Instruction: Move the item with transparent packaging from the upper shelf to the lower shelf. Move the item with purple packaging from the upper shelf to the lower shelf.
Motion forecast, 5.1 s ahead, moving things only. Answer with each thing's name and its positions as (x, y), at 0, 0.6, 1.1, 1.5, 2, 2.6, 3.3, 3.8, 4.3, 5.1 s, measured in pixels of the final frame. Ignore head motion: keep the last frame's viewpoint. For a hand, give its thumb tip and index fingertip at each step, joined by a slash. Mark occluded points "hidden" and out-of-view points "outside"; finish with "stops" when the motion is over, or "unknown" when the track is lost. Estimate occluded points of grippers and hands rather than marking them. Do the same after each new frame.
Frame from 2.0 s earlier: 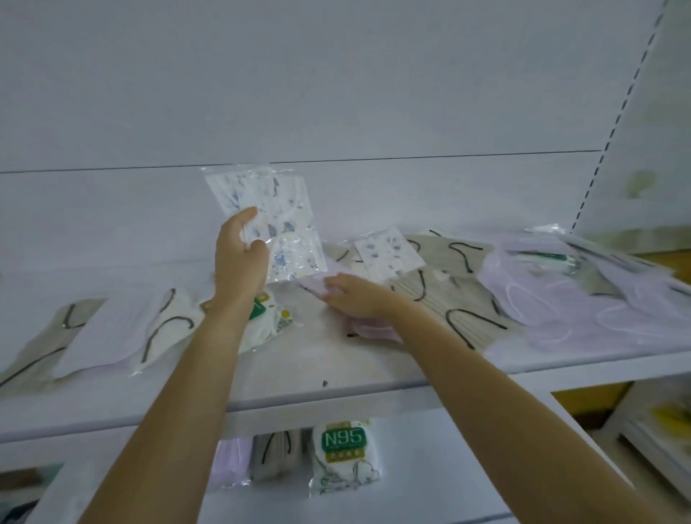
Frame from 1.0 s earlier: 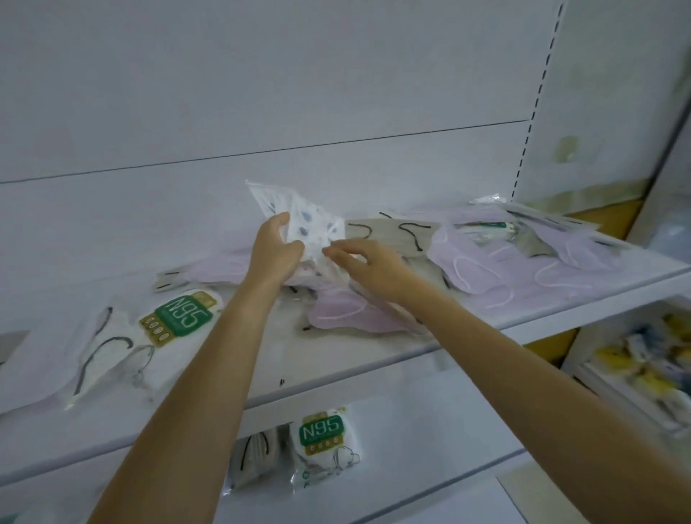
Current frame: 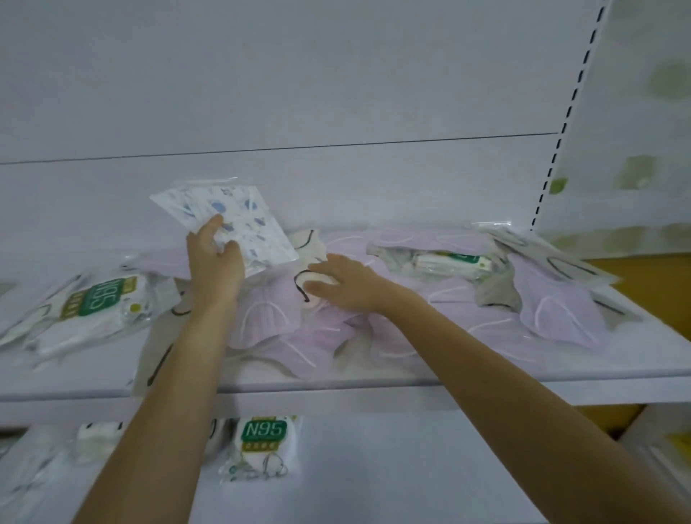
stack of blue-patterned mask packets: (232, 224) (310, 210) (322, 218) (356, 235) (213, 382) outside (32, 498) (42, 494) stops
stack of purple mask packets: (3, 310) (3, 310) (3, 310) (3, 310) (3, 310) (3, 310) (3, 310) (3, 310) (3, 310) outside
purple mask packet: (554, 303) (508, 312) (501, 304) (527, 323) (527, 323) hidden hidden hidden hidden hidden
left hand: (225, 244)/(217, 214) (304, 226)/(300, 198) (319, 236)/(314, 205) (345, 258)/(321, 207) (162, 470)/(137, 370) outside outside outside outside outside
right hand: (304, 284)/(309, 264) (432, 284)/(456, 257) (479, 287)/(483, 279) (468, 248)/(473, 227) (229, 426)/(221, 369) outside (18, 511)/(32, 488) outside/(18, 492) outside outside

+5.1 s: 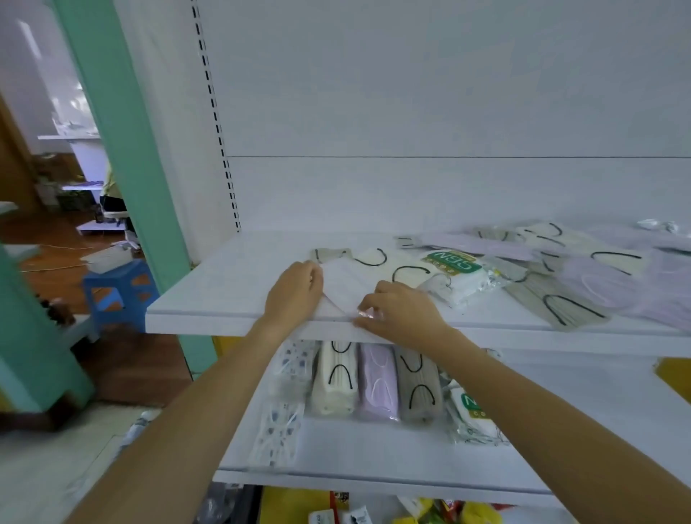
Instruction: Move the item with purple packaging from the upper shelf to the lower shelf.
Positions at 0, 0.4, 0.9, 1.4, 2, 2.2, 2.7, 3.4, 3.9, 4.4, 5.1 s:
stack of purple mask packets: (345, 286) (376, 257) (421, 255) (434, 263) (453, 229) (430, 243) (400, 249) (396, 246) (379, 243) (439, 238) (516, 290)
purple mask packet: (475, 245) (475, 245) (484, 248) (492, 249) hidden hidden hidden hidden hidden hidden hidden
purple mask packet: hidden hidden hidden hidden hidden hidden (445, 241) (440, 239) (441, 206) hidden hidden
purple mask packet: hidden hidden hidden hidden hidden hidden hidden hidden hidden (621, 290) (657, 286)
left hand: (316, 265)/(317, 278) (374, 243)/(328, 222) (438, 249)/(411, 214) (458, 253)/(442, 236) (474, 251)/(464, 225) (452, 251)/(430, 196) (418, 253)/(402, 229) (414, 246)/(399, 222) (397, 238)/(381, 220) (464, 237)/(461, 211) (560, 296)/(538, 263)
right hand: (354, 308)/(359, 300) (422, 268)/(422, 255) (520, 271)/(520, 248) (521, 274)/(522, 265) (507, 275)/(493, 275) (531, 269)/(520, 257) (460, 249)/(453, 229) (458, 244)/(450, 231) (447, 212)/(436, 211) (529, 266)/(517, 248) (647, 274)/(635, 276)

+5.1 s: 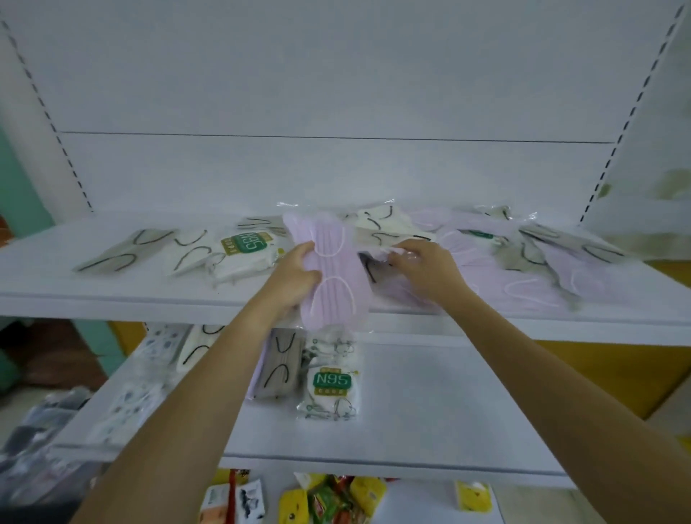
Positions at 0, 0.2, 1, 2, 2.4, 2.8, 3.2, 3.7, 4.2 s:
stack of purple mask packets: (329, 270) (330, 260) (394, 265) (394, 270) (411, 265) (410, 268) (415, 271) (411, 268) (417, 266)
purple mask packet: (402, 265) (399, 216) hidden hidden hidden hidden hidden hidden hidden
purple mask packet: (516, 291) (516, 291) (463, 289) hidden hidden hidden hidden hidden hidden
purple mask packet: hidden hidden (466, 252) (466, 252) (493, 257) (501, 246) (458, 226) hidden hidden
purple mask packet: hidden hidden hidden hidden hidden hidden hidden (468, 269) (456, 234)
left hand: (319, 275)/(315, 242) (320, 254)/(305, 233) (371, 258)/(371, 214) (378, 274)/(379, 237) (394, 265)/(401, 234) (399, 258)/(403, 245) (397, 225)/(407, 251) (397, 268)/(390, 241) (401, 247)/(406, 243)
right hand: (390, 252)/(386, 255) (436, 209)/(427, 211) (462, 319)/(456, 290) (463, 269)/(452, 250) (485, 279)/(509, 261) (508, 248)/(496, 238) (472, 234)/(460, 222) (483, 283)/(485, 271) (458, 256)/(455, 267)

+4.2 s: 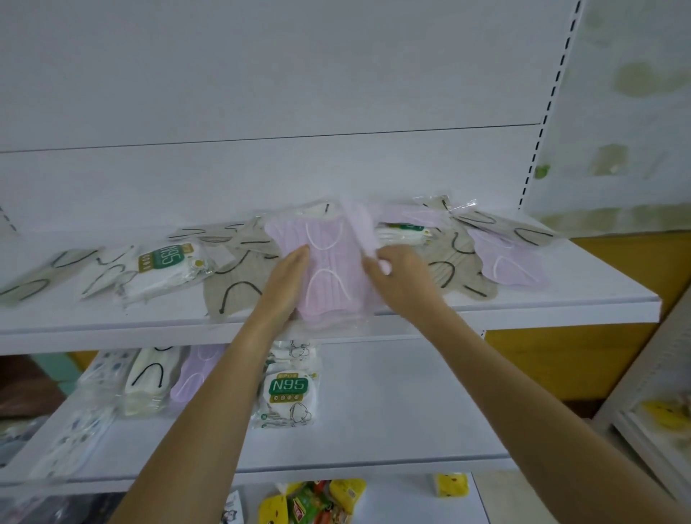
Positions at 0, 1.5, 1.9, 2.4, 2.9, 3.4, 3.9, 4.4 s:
stack of purple mask packets: (329, 268) (312, 261) (310, 254) (393, 234) (442, 240) (363, 226) (363, 221) (363, 217)
purple mask packet: (408, 214) (403, 235) hidden hidden hidden hidden hidden hidden
purple mask packet: hidden hidden (410, 216) (410, 216) (393, 217) (376, 219) (395, 176) hidden
left hand: (307, 250)/(319, 244) (295, 272)/(289, 238) (313, 266)/(317, 250) (382, 235)/(378, 201) (435, 244)/(431, 221) (352, 229)/(347, 202) (352, 204)/(341, 201) (350, 225)/(295, 175)
right hand: (366, 254)/(368, 265) (436, 229)/(452, 257) (314, 291)/(315, 272) (489, 270)/(488, 262) (455, 262)/(441, 256) (430, 239)/(424, 211) (458, 156)/(448, 151) (389, 213)/(391, 174)

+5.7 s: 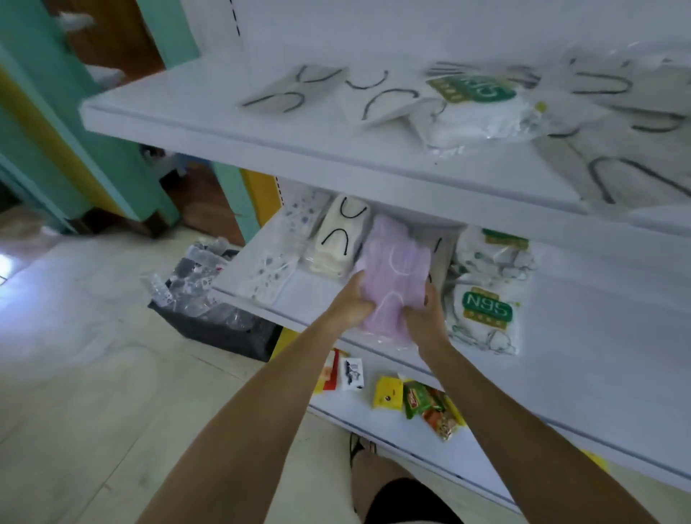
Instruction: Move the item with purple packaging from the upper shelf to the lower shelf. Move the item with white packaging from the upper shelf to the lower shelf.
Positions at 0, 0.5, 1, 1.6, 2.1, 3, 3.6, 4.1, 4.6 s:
stack of purple mask packets: (393, 283) (379, 248) (373, 247) (372, 247) (372, 246) (376, 258) stops
stack of gray mask packets: (294, 89) (294, 89) (294, 89) (294, 89) (294, 89) (294, 89) (294, 89) (294, 89) (324, 89)
gray mask packet: (626, 167) (626, 167) (626, 167) (626, 167) (626, 167) (626, 167) (626, 167) (626, 167) (579, 162)
left hand: (370, 308)/(365, 274) (372, 252)/(374, 237) (390, 271)/(384, 243) (355, 243)/(356, 225) (336, 256)/(337, 234) (356, 250)/(362, 230) (307, 259)/(324, 243) (293, 87)/(294, 49) (318, 112)/(293, 82)
right hand: (403, 306)/(411, 280) (391, 254)/(390, 243) (408, 279)/(423, 264) (374, 254)/(387, 235) (364, 267)/(380, 246) (388, 272)/(399, 248) (337, 317)/(335, 283) (541, 207)/(581, 142) (538, 216)/(559, 162)

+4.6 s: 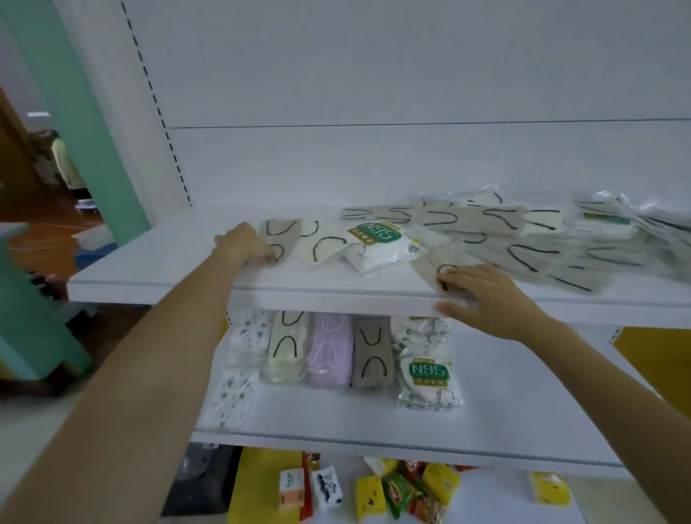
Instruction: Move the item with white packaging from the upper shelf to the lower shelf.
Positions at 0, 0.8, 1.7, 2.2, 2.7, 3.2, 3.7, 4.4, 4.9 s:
stack of gray mask packets: (276, 240) (423, 180) (280, 190) (289, 170) (368, 181) (399, 176) (368, 189) (359, 191) (357, 195)
gray mask packet: (445, 268) (552, 142) hidden hidden hidden hidden hidden hidden hidden
white mask packet with black loops: (322, 242) (322, 242) (358, 224) (354, 239) (323, 243) stops
gray mask packet: hidden hidden hidden hidden hidden (426, 223) (436, 213) (446, 164) hidden
left hand: (276, 256)/(252, 237) (456, 169)/(445, 169) (312, 207)/(274, 163) (301, 186)/(283, 151) (370, 185)/(362, 164) (416, 184)/(403, 172) (365, 190)/(363, 174) (376, 187)/(367, 178) (360, 195)/(343, 172)
right hand: (436, 302)/(436, 269) (560, 175)/(542, 165) (392, 227)/(377, 198) (360, 242)/(370, 240) (467, 229)/(464, 227) (423, 179)/(415, 183) (441, 226)/(446, 229) (451, 183)/(445, 202) (443, 227)/(443, 232)

